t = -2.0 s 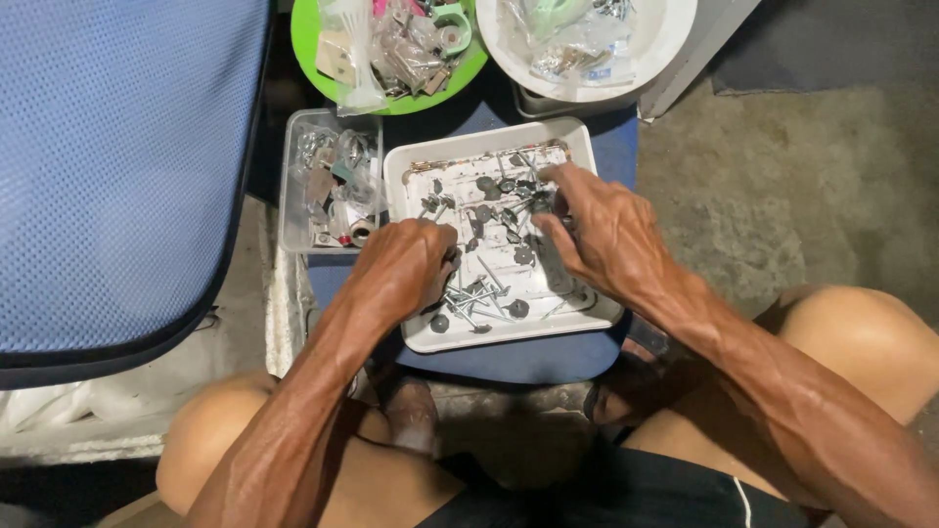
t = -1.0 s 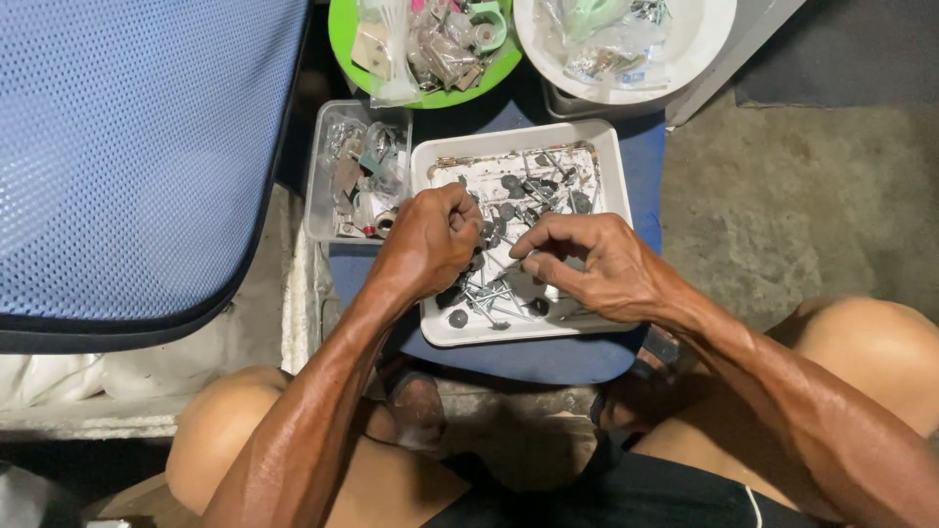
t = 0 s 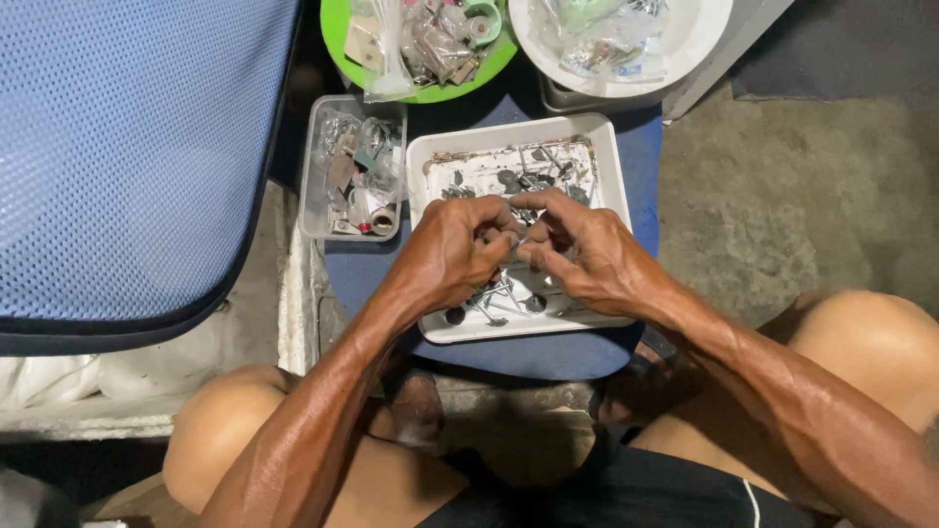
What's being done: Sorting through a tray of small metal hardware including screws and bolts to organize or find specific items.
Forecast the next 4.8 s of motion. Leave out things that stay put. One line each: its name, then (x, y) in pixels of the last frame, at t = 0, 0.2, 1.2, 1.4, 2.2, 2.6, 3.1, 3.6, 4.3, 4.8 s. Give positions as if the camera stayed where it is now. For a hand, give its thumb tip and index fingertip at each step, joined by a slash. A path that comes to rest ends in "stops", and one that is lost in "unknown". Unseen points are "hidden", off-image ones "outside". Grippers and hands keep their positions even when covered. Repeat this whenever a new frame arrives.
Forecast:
silver roofing nail: hidden hidden (509, 270) (513, 267) (529, 248) (525, 235) (523, 231) hidden hidden hidden
silver roofing nail: hidden hidden hidden hidden hidden hidden hidden hidden (519, 248) (534, 221)
left hand: (502, 238)/(514, 244) (510, 233)/(526, 240) (466, 247)/(462, 242) (464, 238)/(467, 237) (474, 227)/(478, 226) (495, 227)/(503, 217) (503, 232)/(517, 224) (468, 211)/(479, 207) (486, 230)/(488, 235) (497, 239)/(500, 229)
right hand: (526, 254)/(511, 208) (536, 246)/(532, 229) (524, 282)/(517, 271) (529, 273)/(527, 268) (538, 248)/(541, 243) (538, 251)/(541, 244) (528, 245)/(532, 233) (547, 190)/(570, 156) (528, 262)/(523, 250) (538, 235)/(550, 212)

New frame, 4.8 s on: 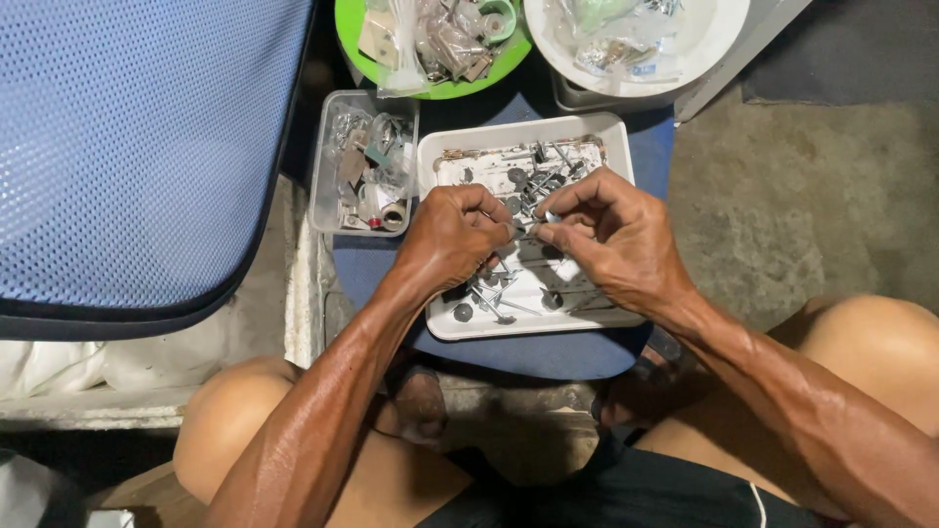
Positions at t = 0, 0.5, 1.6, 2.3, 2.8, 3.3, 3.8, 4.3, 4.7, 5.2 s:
silver roofing nail: (544, 219) (524, 239) hidden hidden hidden hidden hidden hidden hidden hidden
left hand: (506, 236)/(509, 226) (520, 239)/(523, 231) (453, 255)/(462, 259) (496, 223)/(500, 223) (491, 194)/(490, 192) (506, 200)/(511, 181) (524, 224)/(542, 214) (465, 249)/(468, 258) (476, 260)/(481, 260) (494, 222)/(506, 217)
right hand: (548, 233)/(561, 210) (529, 248)/(534, 235) (532, 292)/(518, 272) (552, 241)/(542, 231) (554, 232)/(548, 218) (556, 225)/(550, 212) (550, 226)/(547, 185) (552, 219)/(545, 202) (508, 278)/(505, 274) (547, 231)/(545, 219)

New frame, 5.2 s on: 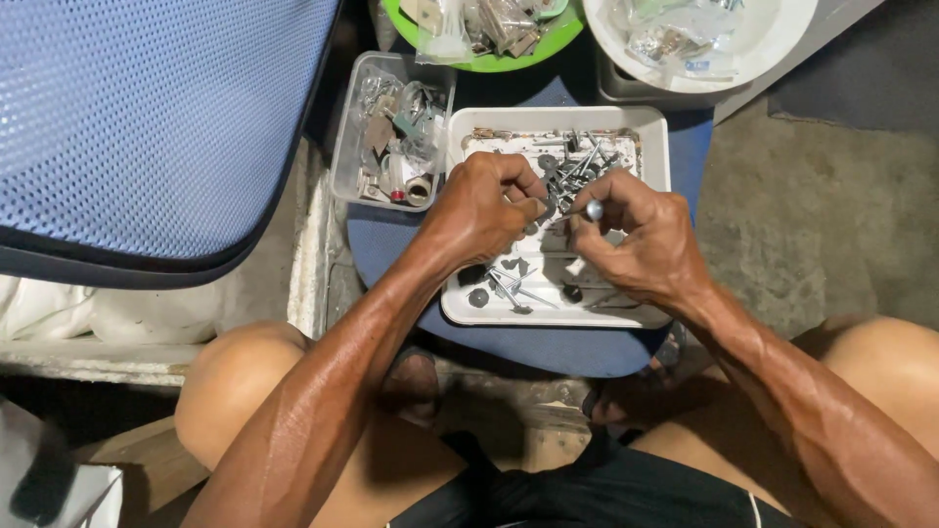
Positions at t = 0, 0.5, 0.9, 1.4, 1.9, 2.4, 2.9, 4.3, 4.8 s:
silver roofing nail: (590, 211) (581, 215) (555, 215) (578, 206) (569, 217) hidden hidden hidden hidden
silver roofing nail: hidden hidden hidden hidden hidden hidden (531, 257) (554, 218) (587, 197)
dark rubber washer: hidden hidden hidden hidden hidden hidden hidden (539, 203) (556, 187)
left hand: (528, 209)/(541, 205) (527, 213)/(539, 208) (535, 210)/(542, 203) (551, 199)/(562, 189) (545, 216)/(556, 218) (469, 265)/(465, 264) (477, 257)/(474, 257) (531, 209)/(538, 202) (548, 188)/(554, 181)
right hand: (582, 223)/(582, 210) (569, 216)/(567, 210) (562, 222)/(546, 200) (569, 218)/(563, 169) (564, 221)/(567, 203) (537, 266)/(543, 260) (551, 265)/(550, 260) (566, 220)/(552, 199) (576, 194)/(574, 182)

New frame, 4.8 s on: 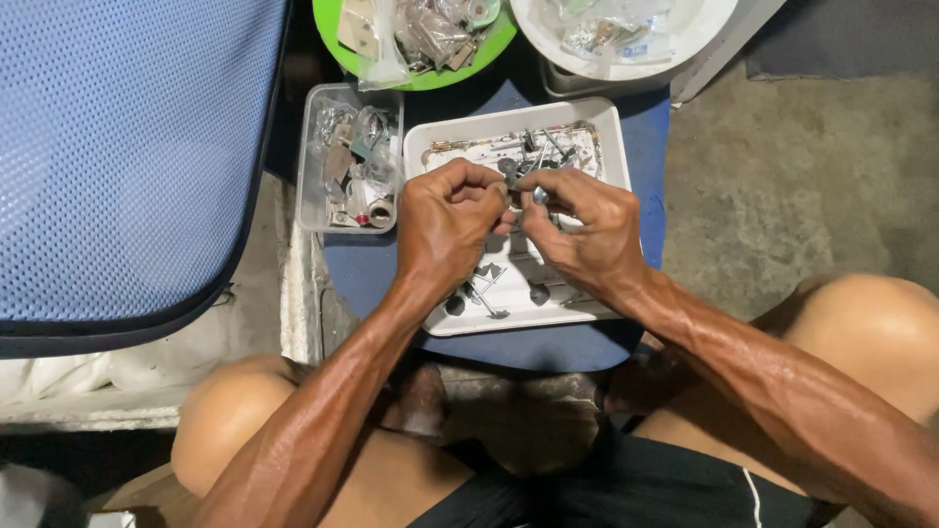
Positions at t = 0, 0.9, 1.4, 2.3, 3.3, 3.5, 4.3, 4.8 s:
silver roofing nail: (537, 197) (539, 158) (532, 192) hidden hidden hidden hidden hidden
silver roofing nail: hidden hidden hidden hidden (526, 202) (527, 203) (504, 219) hidden
dark rubber washer: (509, 191) (525, 137) (523, 182) hidden hidden hidden hidden hidden
left hand: (500, 192)/(506, 185) (508, 148)/(519, 137) (513, 189)/(526, 181) (442, 271)/(444, 272) (484, 237)/(492, 228) (487, 227)/(492, 222) (489, 226)/(500, 218) (500, 238)/(500, 227)
right hand: (527, 196)/(521, 184) (542, 176)/(543, 142) (534, 207)/(532, 179) (479, 291)/(486, 278) (529, 216)/(520, 186) (526, 212)/(527, 184) (507, 224)/(498, 214) (524, 204)/(518, 194)

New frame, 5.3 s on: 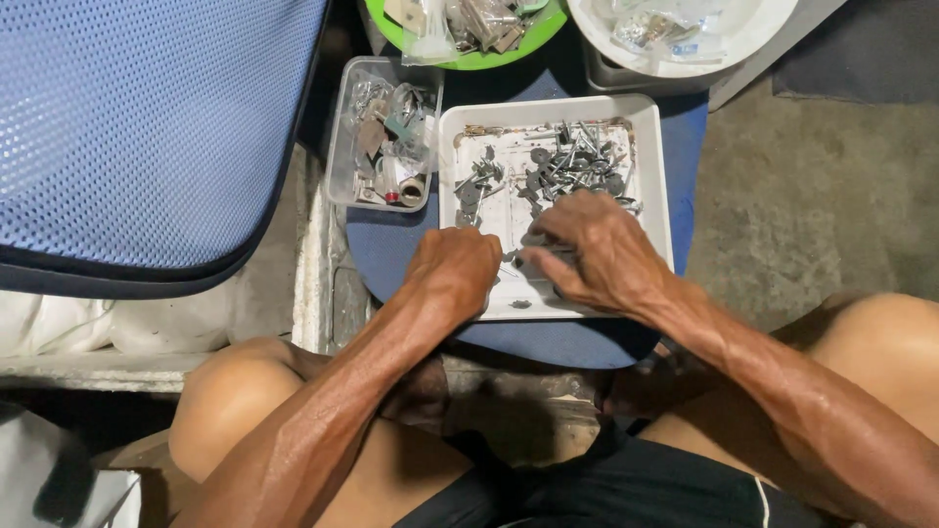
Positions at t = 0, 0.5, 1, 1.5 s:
left hand: (475, 273)/(480, 281) (469, 279)/(479, 284) (480, 280)/(490, 269) (507, 186)/(506, 193)
right hand: (533, 249)/(535, 240) (552, 235)/(550, 228) (563, 233)/(549, 228) (553, 228)/(544, 213)

